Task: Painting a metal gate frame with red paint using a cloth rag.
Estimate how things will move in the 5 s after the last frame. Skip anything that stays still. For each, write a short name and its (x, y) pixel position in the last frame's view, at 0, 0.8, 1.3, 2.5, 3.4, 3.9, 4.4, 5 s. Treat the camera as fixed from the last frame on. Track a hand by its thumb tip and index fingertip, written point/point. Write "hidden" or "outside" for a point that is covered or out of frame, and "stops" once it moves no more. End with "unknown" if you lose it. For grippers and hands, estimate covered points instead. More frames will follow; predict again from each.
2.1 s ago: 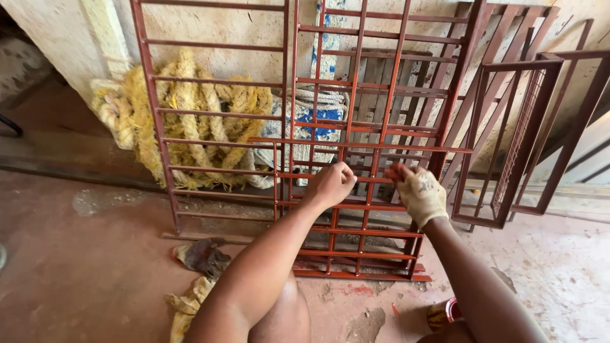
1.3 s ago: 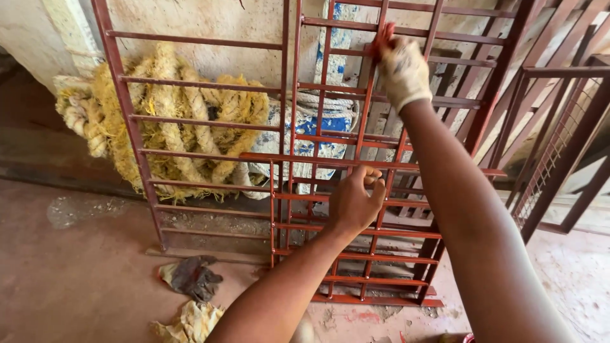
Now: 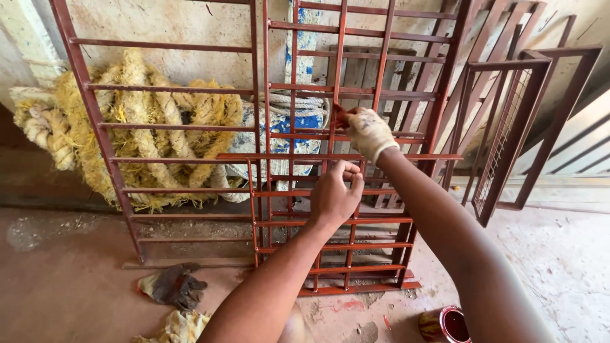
red paint-soaked cloth rag: (340, 116) (379, 22) (370, 96) (454, 49) hidden hidden (452, 60) (414, 87)
left hand: (360, 175)/(356, 171) (366, 172)/(363, 170) (376, 174)/(374, 173) (426, 179)/(423, 176) (427, 182)/(425, 180) (426, 182)/(425, 178) (424, 178)/(422, 176) (411, 175)/(409, 173)
right hand: (350, 127)/(344, 118) (385, 23)/(386, 17) (373, 105)/(366, 92) (466, 64)/(464, 41) (456, 62)/(449, 50) (449, 67)/(453, 61) (458, 86)/(463, 76) (406, 102)/(402, 98)

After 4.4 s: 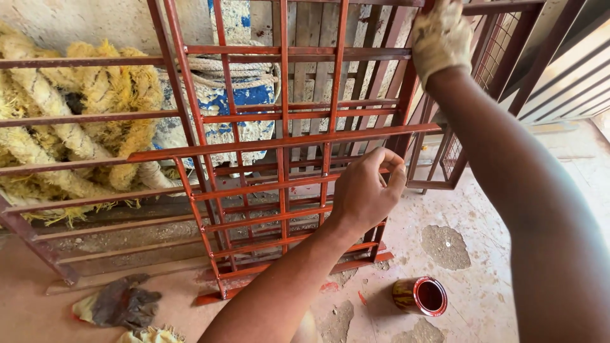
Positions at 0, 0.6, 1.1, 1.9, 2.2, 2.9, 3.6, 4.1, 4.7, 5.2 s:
red paint-soaked cloth rag: (426, 7) (380, 45) (410, 50) (360, 47) (426, 28) (352, 107) (426, 75) (439, 29) outside outside
left hand: (403, 169)/(400, 164) (386, 164)/(384, 160) (375, 162)/(371, 159) (383, 163)/(380, 158) (382, 163)/(379, 158) (384, 165)/(378, 161) (396, 175)/(391, 167) (433, 171)/(423, 151) (416, 167)/(409, 160) (392, 178)/(385, 169)
right hand: (433, 42)/(438, 29) (372, 65)/(367, 61) (427, 67)/(418, 44) (377, 59)/(363, 39) (431, 58)/(427, 40) (360, 113)/(352, 112) (424, 79)/(429, 71) outside outside outside

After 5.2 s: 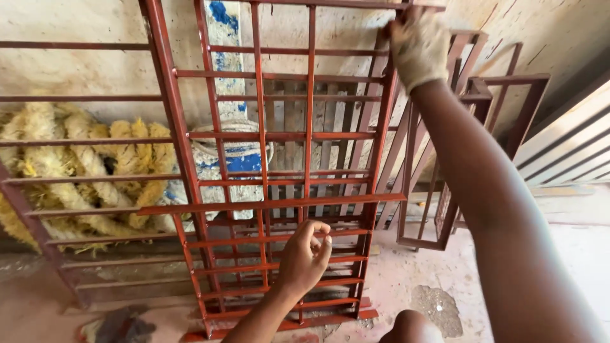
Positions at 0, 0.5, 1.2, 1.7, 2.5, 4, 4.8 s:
red paint-soaked cloth rag: (395, 27) (381, 27) (385, 62) (384, 75) (373, 67) (297, 73) (214, 78)
left hand: (330, 238)/(326, 229) (326, 245)/(323, 237) (317, 248)/(315, 240) (313, 248)/(311, 240) (304, 247)/(301, 240) (287, 243)/(284, 237) (273, 231)/(269, 223)
right hand: (395, 39)/(393, 23) (400, 36)/(390, 4) (415, 71)/(391, 50) (378, 89)/(389, 89) (370, 75)/(376, 73) (297, 86)/(296, 79) (222, 78)/(218, 80)

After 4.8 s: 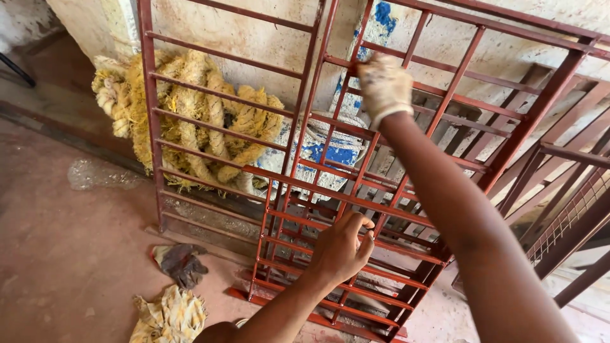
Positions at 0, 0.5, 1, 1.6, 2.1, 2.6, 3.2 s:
red paint-soaked cloth rag: (356, 69) (411, 52) (407, 48) (371, 123) (312, 114) (317, 86) (316, 104)
left hand: (370, 234)/(367, 225) (365, 235)/(361, 227) (367, 236)/(363, 227) (361, 231)/(357, 223) (336, 217)/(332, 210) (314, 202)/(307, 195) (311, 198)/(305, 191)
right hand: (366, 71)/(358, 72) (412, 55)/(417, 49) (402, 47)/(409, 56) (385, 128)/(372, 113) (315, 125)/(317, 113) (314, 104)/(321, 92) (321, 101)/(321, 93)

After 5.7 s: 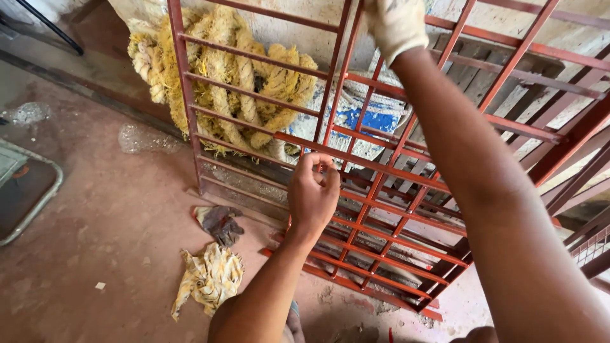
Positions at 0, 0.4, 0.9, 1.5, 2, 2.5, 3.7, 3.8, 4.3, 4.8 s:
red paint-soaked cloth rag: hidden (332, 117) (331, 133) (337, 120) (341, 108) (347, 90) (337, 135) (335, 135) (358, 122) (343, 176)
left hand: (333, 167)/(328, 162) (325, 164)/(319, 157) (323, 165)/(319, 158) (331, 165)/(325, 156) (333, 166)/(327, 158) (334, 165)/(330, 158) (315, 157)/(310, 152) (314, 158)/(310, 153) (315, 160)/(311, 153) (319, 157)/(314, 152)

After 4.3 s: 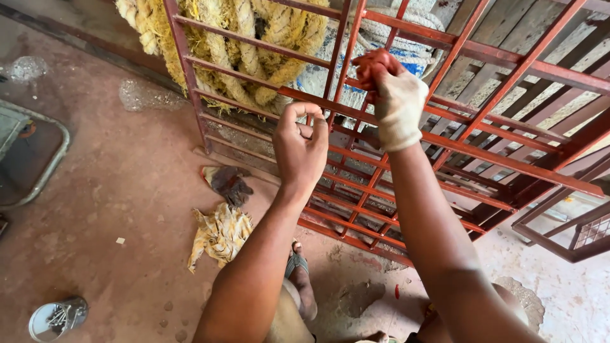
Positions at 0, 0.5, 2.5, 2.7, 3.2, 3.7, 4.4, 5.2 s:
red paint-soaked cloth rag: (374, 69) (353, 134) (368, 159) (399, 194) (396, 223) (390, 211) (337, 133) (335, 130)
left hand: (321, 118)/(316, 110) (326, 115)/(320, 108) (334, 116)/(328, 109) (337, 117)/(332, 111) (359, 123)/(359, 116) (351, 107)/(347, 103) (340, 116)/(334, 111) (347, 118)/(342, 112)
right hand: (372, 61)/(362, 67) (348, 139)/(350, 130) (394, 150)/(374, 143) (412, 187)/(396, 182) (400, 224)/(396, 227) (392, 210)/(385, 209) (337, 133)/(339, 129) (334, 135)/(329, 135)

